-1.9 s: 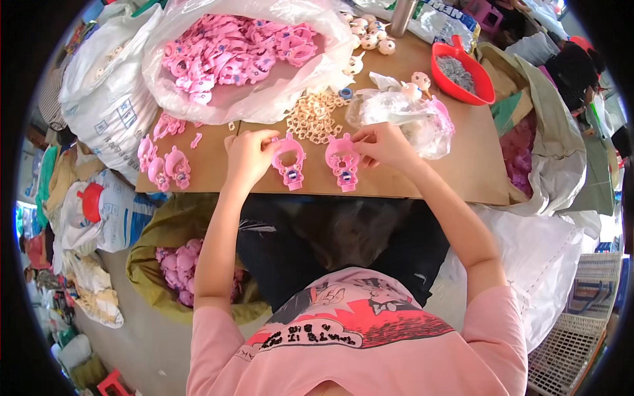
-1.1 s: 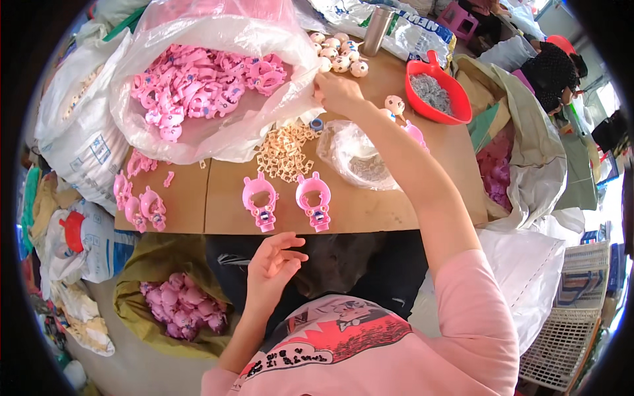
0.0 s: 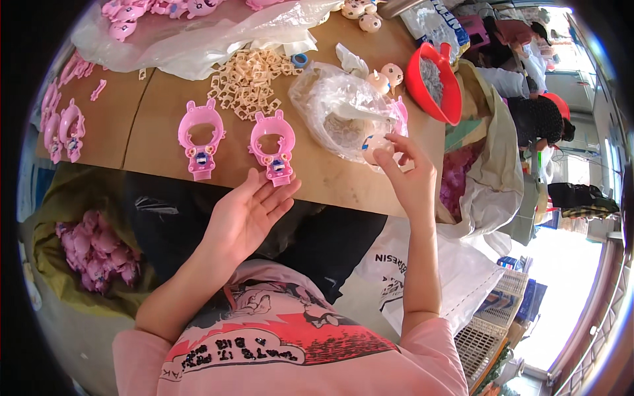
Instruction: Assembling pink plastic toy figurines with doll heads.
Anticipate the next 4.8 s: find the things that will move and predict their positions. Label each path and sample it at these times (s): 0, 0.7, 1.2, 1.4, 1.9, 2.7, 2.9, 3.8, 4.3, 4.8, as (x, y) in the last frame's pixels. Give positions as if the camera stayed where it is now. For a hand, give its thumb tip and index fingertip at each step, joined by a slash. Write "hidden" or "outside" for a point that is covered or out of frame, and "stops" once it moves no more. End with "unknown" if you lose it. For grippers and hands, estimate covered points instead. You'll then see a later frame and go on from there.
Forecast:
pink toy front shell with face opening: (273, 148) (276, 143) (285, 156) (278, 169) (282, 179) (310, 223) (312, 225) (315, 232) stops
cream doll head with painted faces: (377, 149) (372, 161) (368, 159) (364, 151) (406, 181) (391, 242) (380, 242) (368, 243) stops
left hand: (254, 167)/(279, 168) (268, 172)/(282, 162) (270, 184)/(285, 172) (262, 197)/(278, 183) (268, 215)/(287, 185) (297, 267)/(292, 193) (300, 266)/(295, 195) (309, 275)/(300, 200) (306, 283)/(296, 201) (303, 281)/(292, 200)
right hand: (380, 153)/(391, 139) (374, 169)/(385, 155) (368, 172)/(372, 145) (370, 164)/(366, 139) (429, 193)/(417, 162) (378, 279)/(420, 220) (363, 274)/(406, 231) (348, 266)/(390, 246) (363, 255)/(370, 261) (367, 257)/(375, 262)

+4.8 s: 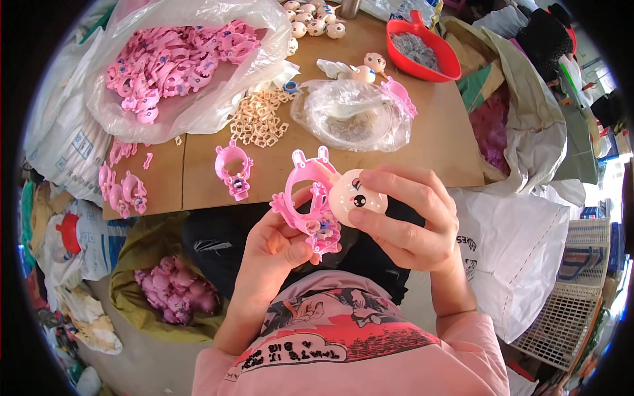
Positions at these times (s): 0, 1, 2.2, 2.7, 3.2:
cream doll head with painted faces: (358, 198) (371, 168) (321, 179) (319, 182) (317, 184)
left hand: (306, 244)/(307, 192) (283, 229)/(313, 199) (274, 222)/(306, 191) stops
right hand: (371, 217)/(356, 209) (396, 189)/(377, 135) (341, 206)/(323, 156) (339, 202)/(320, 157) (337, 206)/(316, 161)

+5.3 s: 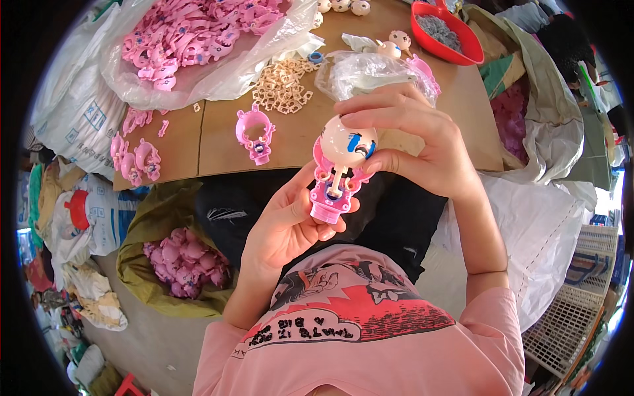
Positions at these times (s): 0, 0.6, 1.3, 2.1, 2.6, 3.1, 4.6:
pink toy front shell with face opening: (335, 180) (336, 178) (337, 178) (332, 177) (332, 178) (339, 194) (353, 196)
cream doll head with painted faces: (349, 141) (351, 138) (350, 141) (347, 153) (346, 154) (343, 176) (352, 184)
left hand: (297, 188)/(333, 156) (298, 190)/(333, 156) (305, 191)/(330, 155) (305, 198)/(325, 153) (306, 198)/(327, 153) (327, 232)/(326, 154) (335, 213)/(342, 153)
right hand: (367, 163)/(349, 123) (368, 171)/(351, 120) (366, 177)/(351, 126) (364, 181)/(349, 136) (365, 189)/(347, 138) (396, 166)/(391, 111) (390, 147)/(369, 159)

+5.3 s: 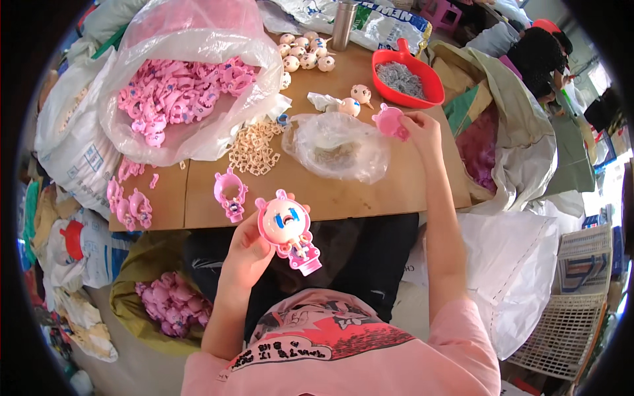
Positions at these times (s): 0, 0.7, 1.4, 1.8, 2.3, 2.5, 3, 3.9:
pink toy front shell with face opening: (289, 234) (296, 220) (294, 205) (289, 205) (281, 209) (284, 211) (304, 213) (303, 206)
cream doll head with painted faces: (284, 221) (290, 207) (294, 189) (288, 191) (288, 205) hidden hidden hidden
pink toy domed back shell: (391, 122) (324, 181) (323, 175) (315, 179) (305, 187) (308, 189) (322, 189) (317, 186)
left hand: (268, 245)/(289, 197) (268, 237)/(287, 188) (293, 217)/(277, 173) (293, 218)/(277, 174) (296, 223)/(271, 182) (299, 224)/(274, 184) (295, 219)/(271, 160) (301, 216)/(271, 127)
right hand: (400, 118)/(398, 118) (359, 184)/(333, 187) (342, 222)/(342, 183) (332, 222)/(332, 185) (312, 234)/(313, 197) (325, 225)/(322, 200) (347, 217)/(337, 198) (348, 208)/(341, 188)

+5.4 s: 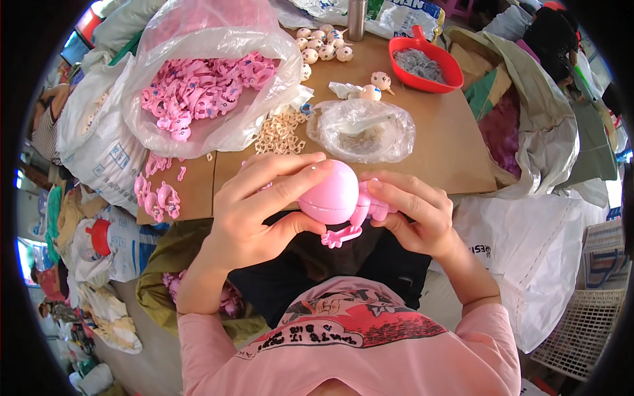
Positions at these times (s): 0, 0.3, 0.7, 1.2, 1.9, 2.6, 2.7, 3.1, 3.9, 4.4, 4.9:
pink toy front shell with face opening: (335, 212) (335, 210) (334, 208) (333, 202) (329, 184) (345, 161) (343, 161) (342, 157) (344, 159) (343, 162) (349, 167)
pink toy domed back shell: (337, 188) (337, 187) (337, 185) (334, 179) (334, 160) (351, 139) (350, 138) (351, 134) (354, 138) (350, 140) (358, 144)
left hand: (321, 232)/(331, 171) (324, 224)/(325, 165) (326, 221)/(321, 157) (323, 218)/(319, 151) (323, 192)/(288, 101) (336, 173)/(317, 110) (335, 172)/(316, 108) (331, 170)/(317, 106) (333, 170)/(326, 113) (326, 166)/(327, 118) (323, 181)/(323, 120)
right hand: (371, 217)/(369, 185) (366, 217)/(367, 186) (368, 215)/(368, 186) (367, 213)/(366, 176) (364, 202)/(368, 164) (385, 174)/(380, 142) (386, 171)/(380, 141) (388, 175)/(391, 140) (390, 182)/(387, 148) (374, 182)/(374, 152) (382, 180)/(385, 155)

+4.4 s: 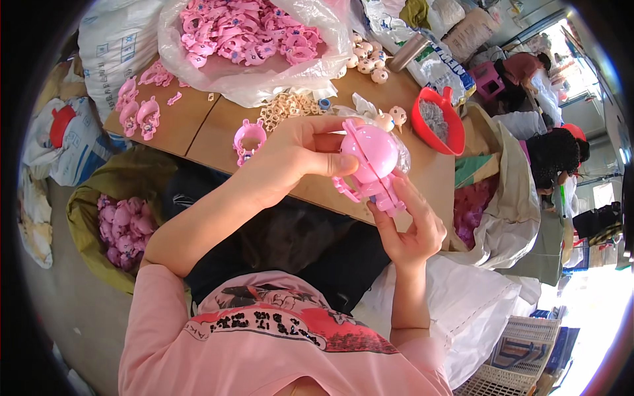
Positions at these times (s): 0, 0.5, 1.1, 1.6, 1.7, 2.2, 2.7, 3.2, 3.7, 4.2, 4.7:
pink toy front shell with face opening: (365, 170) (369, 177) (363, 198) (362, 204) (363, 204) (363, 217) (353, 205) (364, 216) (354, 195) (348, 201) (368, 188)
pink toy domed back shell: (381, 156) (387, 163) (376, 182) (373, 188) (373, 188) (373, 199) (363, 186) (373, 199) (364, 171) (354, 182) (375, 167)
left hand: (358, 167)/(368, 126) (346, 178)/(366, 126) (337, 197)/(391, 161) (330, 202)/(382, 166) (330, 204)/(380, 168) (328, 220)/(376, 172) (326, 229)/(379, 167) (340, 225)/(384, 178) (350, 197)/(361, 137) (339, 218)/(358, 162) (335, 202)/(342, 136)
right hand: (376, 199)/(397, 176) (384, 202)/(404, 183) (377, 213)/(396, 195) (375, 219)/(395, 199) (373, 222)/(395, 201) (371, 234)/(400, 209) (366, 229)/(391, 201) (373, 233)/(395, 208) (367, 217)/(378, 178) (342, 219)/(370, 171) (397, 211)/(402, 157)

